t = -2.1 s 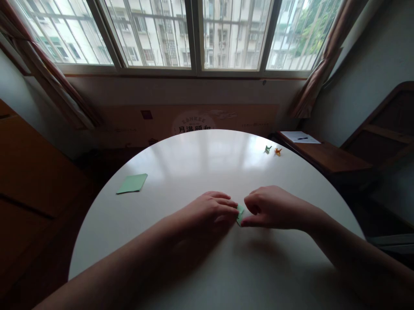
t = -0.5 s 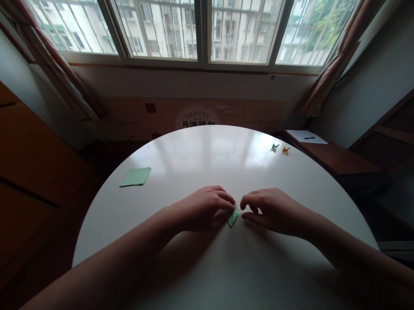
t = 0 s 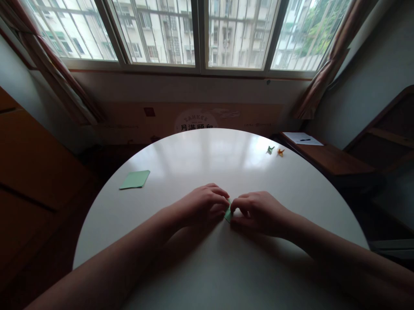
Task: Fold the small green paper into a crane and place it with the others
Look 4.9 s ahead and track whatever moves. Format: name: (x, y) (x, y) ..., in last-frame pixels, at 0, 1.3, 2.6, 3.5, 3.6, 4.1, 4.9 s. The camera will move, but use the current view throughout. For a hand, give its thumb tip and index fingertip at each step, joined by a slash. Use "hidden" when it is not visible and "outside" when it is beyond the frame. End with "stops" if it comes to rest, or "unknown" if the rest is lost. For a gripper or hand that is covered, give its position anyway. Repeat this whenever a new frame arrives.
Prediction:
left hand: (224, 211)/(231, 213) (220, 214)/(228, 218) (227, 210)/(230, 213) (227, 218)/(234, 225) (226, 218)/(234, 226) (229, 218)/(238, 222) (227, 218)/(237, 223)
right hand: (235, 221)/(233, 217) (238, 215)/(235, 212) (238, 208)/(237, 211) (238, 213)/(238, 215) (239, 212)/(239, 214) (240, 212)/(239, 214) (242, 213)/(238, 216)

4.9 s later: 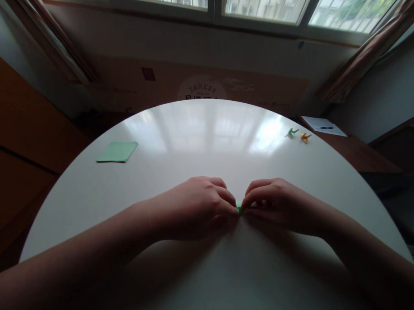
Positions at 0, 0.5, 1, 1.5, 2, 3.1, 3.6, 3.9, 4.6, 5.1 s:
small folded green paper: (239, 208) (239, 208) (238, 206) (237, 207) (236, 207) (235, 204) (234, 202) (235, 197) (237, 201) (232, 202)
left hand: (227, 218)/(240, 227) (229, 218)/(238, 227) (226, 216)/(239, 226) (230, 217)/(237, 224) (232, 220)/(237, 223) (230, 217)/(231, 221) (230, 209)/(232, 215) (227, 207)/(228, 211) (228, 206)/(230, 213) (216, 206)/(231, 209)
right hand: (248, 213)/(242, 216) (248, 213)/(244, 218) (247, 210)/(247, 213) (247, 209)/(241, 212) (247, 207)/(241, 211) (245, 204)/(240, 208) (245, 203)/(243, 209) (245, 207)/(244, 214) (244, 200)/(240, 201) (237, 204)/(233, 205)

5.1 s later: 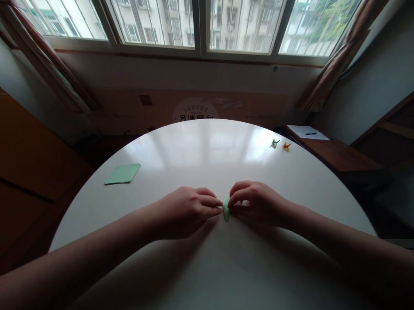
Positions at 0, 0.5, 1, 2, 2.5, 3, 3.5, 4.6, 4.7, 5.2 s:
small folded green paper: (226, 209) (225, 202) stops

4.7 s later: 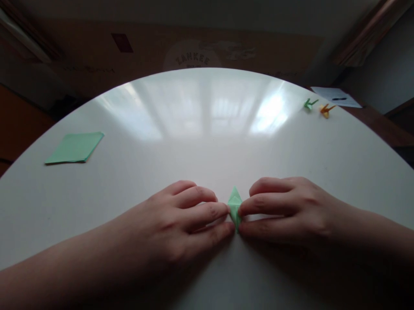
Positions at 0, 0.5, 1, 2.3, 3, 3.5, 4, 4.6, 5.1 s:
left hand: (215, 236)/(241, 233) (214, 237)/(240, 237) (213, 238)/(243, 240) (216, 237)/(247, 237) (216, 238)/(242, 232) (213, 240)/(245, 238) (219, 260)/(246, 272) (208, 215)/(228, 215) (216, 219)/(233, 221)
right hand: (258, 234)/(246, 234) (262, 236)/(244, 235) (262, 234)/(247, 240) (257, 225)/(243, 229) (252, 219)/(239, 221) (245, 216)/(239, 222) (246, 214)/(243, 223) (245, 216)/(241, 225) (245, 216)/(240, 227)

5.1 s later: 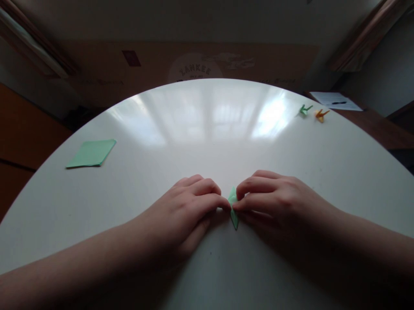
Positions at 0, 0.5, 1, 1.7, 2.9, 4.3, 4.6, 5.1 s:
small folded green paper: (233, 208) (232, 208) (227, 205) (224, 207) (232, 206) (228, 203) (227, 204) (232, 210)
left hand: (217, 212)/(232, 214) (212, 203)/(227, 200) (208, 217)/(226, 212) (205, 249)/(223, 240) (216, 232)/(227, 236) (211, 235)/(239, 225) (212, 234)/(237, 225) (213, 236)/(238, 238)
right hand: (244, 210)/(239, 220) (242, 212)/(236, 218) (240, 221)/(230, 228) (233, 219)/(223, 230) (247, 219)/(236, 226) (245, 212)/(237, 218) (242, 211)/(230, 211) (242, 213)/(240, 220)

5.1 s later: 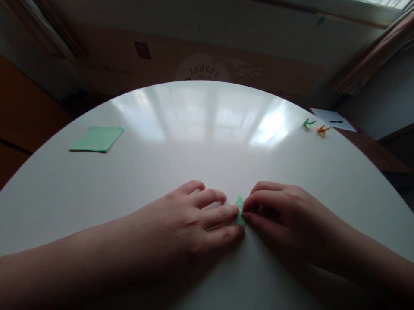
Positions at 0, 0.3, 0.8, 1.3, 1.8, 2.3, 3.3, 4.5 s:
small folded green paper: (240, 211) (240, 212) (240, 212) (239, 211) (239, 211) (240, 209) (248, 234) (242, 253)
left hand: (221, 234)/(246, 239) (221, 234)/(246, 236) (221, 235)/(246, 234) (221, 234)/(249, 232) (224, 237)/(245, 232) (224, 236)/(246, 230) (200, 241)/(247, 268) (224, 193)/(208, 197)
right hand: (248, 215)/(246, 222) (248, 214)/(246, 221) (248, 214)/(246, 220) (248, 213)/(246, 219) (248, 212)/(247, 220) (251, 215)/(242, 201) (255, 212)/(242, 196) (253, 264)/(231, 254)

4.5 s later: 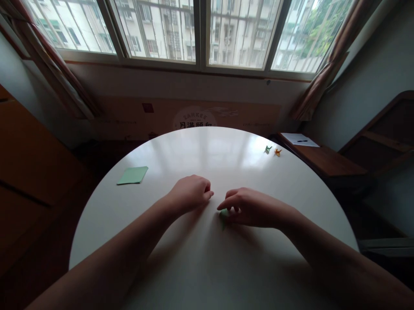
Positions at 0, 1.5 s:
small folded green paper: (224, 218) (228, 171)
left hand: (214, 193)/(207, 199) (231, 184)/(232, 194)
right hand: (229, 222)/(219, 220) (226, 179)/(224, 185)

